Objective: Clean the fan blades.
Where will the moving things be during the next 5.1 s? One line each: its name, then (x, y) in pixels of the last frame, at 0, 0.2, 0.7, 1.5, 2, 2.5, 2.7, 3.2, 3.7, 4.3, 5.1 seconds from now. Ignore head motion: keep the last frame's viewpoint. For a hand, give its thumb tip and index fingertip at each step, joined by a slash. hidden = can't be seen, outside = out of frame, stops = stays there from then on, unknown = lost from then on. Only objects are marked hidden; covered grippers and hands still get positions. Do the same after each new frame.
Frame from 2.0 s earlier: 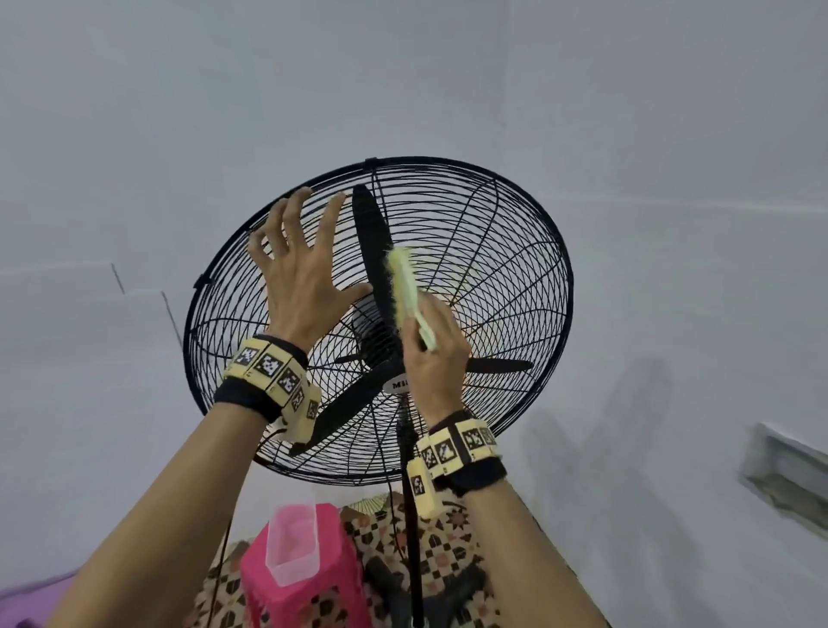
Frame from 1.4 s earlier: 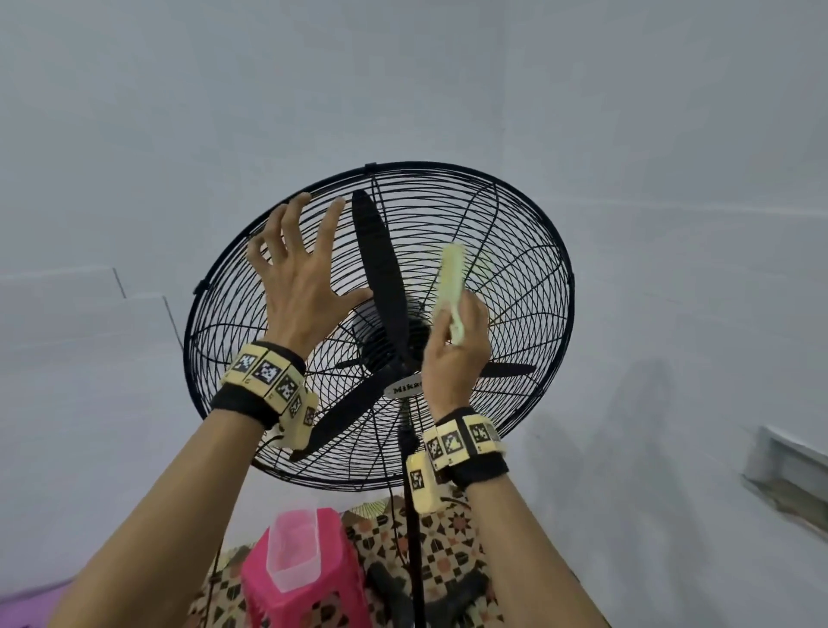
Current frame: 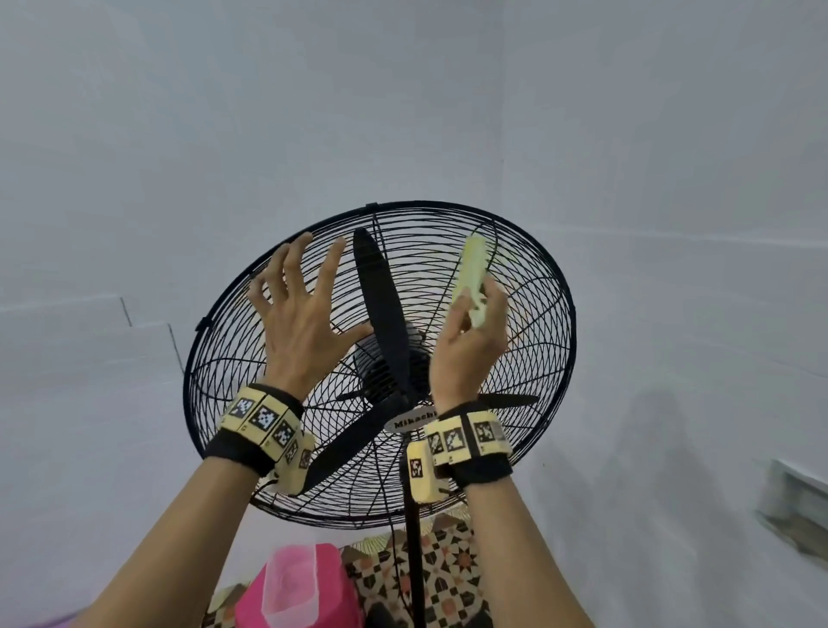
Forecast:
pale green brush with yellow bristles: (472, 271) (444, 267) (471, 257) (406, 226) (424, 218) (495, 192) (417, 207) (372, 212) (386, 204) (395, 246) (395, 314)
right hand: (461, 292)/(471, 276) (455, 287)/(464, 268) (452, 281)/(467, 255) (405, 242)/(405, 215) (456, 189)/(453, 201) (506, 163)/(512, 175) (429, 176)/(430, 186) (388, 167)/(393, 163) (394, 184)/(392, 162) (404, 229)/(409, 204) (404, 331)/(406, 289)

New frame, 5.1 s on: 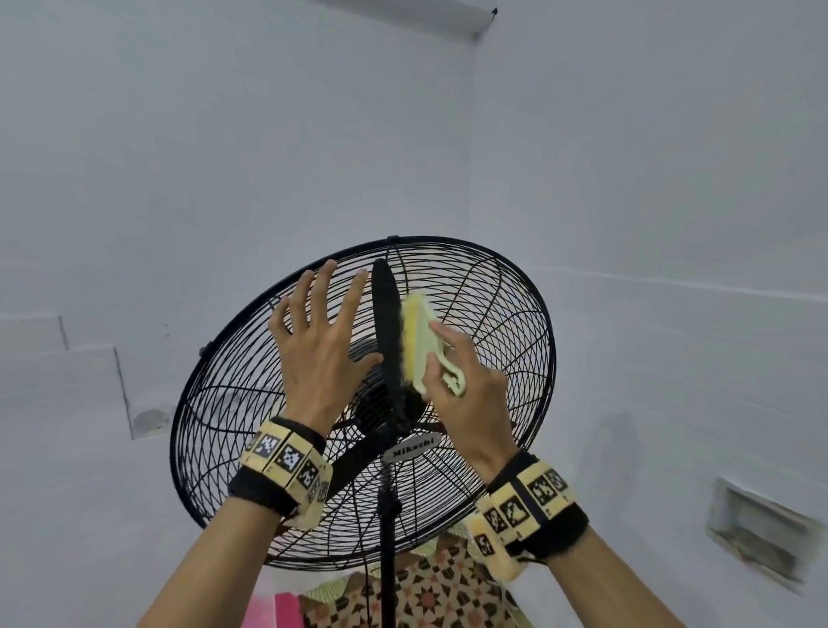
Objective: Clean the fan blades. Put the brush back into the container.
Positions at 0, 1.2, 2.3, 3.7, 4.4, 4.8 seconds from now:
pale green brush with yellow bristles: (420, 341) (421, 366) (419, 431) (407, 450) (424, 478) (363, 531)
left hand: (381, 358)/(353, 275) (381, 355)/(351, 275) (381, 402)/(361, 320) (382, 427)/(373, 356) (362, 489)/(365, 448) (341, 590)/(350, 581)
right hand: (429, 356)/(432, 317) (427, 408)/(439, 371) (423, 470)/(428, 434) (412, 491)/(417, 455) (427, 510)/(433, 473) (367, 555)/(374, 521)

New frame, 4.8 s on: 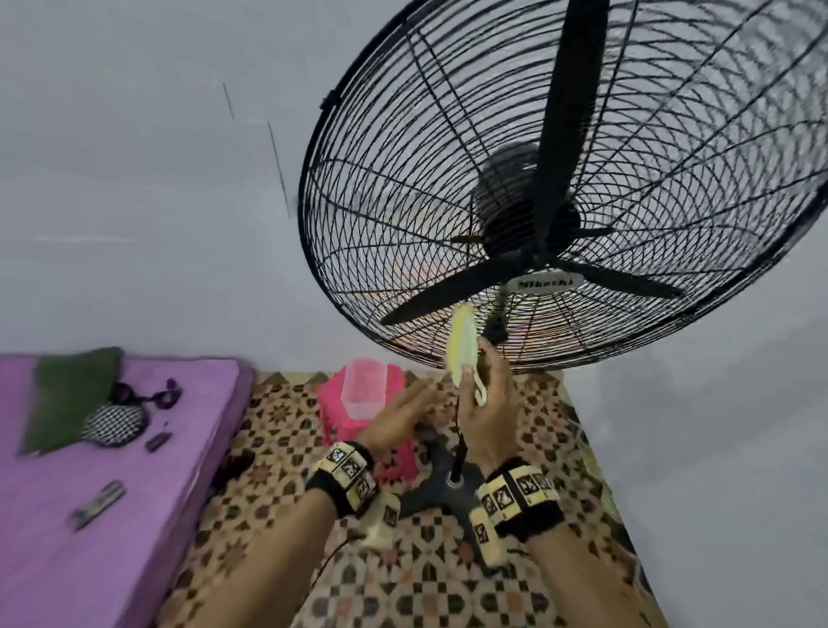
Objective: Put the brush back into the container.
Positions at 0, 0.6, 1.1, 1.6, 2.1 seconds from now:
pale green brush with yellow bristles: (463, 346) (316, 364) (311, 327) (360, 368) (364, 381)
left hand: (433, 385)/(443, 381) (303, 360)/(313, 354) (298, 313)/(302, 309) (339, 383)/(337, 375) (337, 390)/(342, 383)
right hand: (462, 367)/(476, 341) (308, 383)/(307, 389) (312, 347)/(314, 348) (360, 380)/(368, 387) (365, 391)/(368, 397)

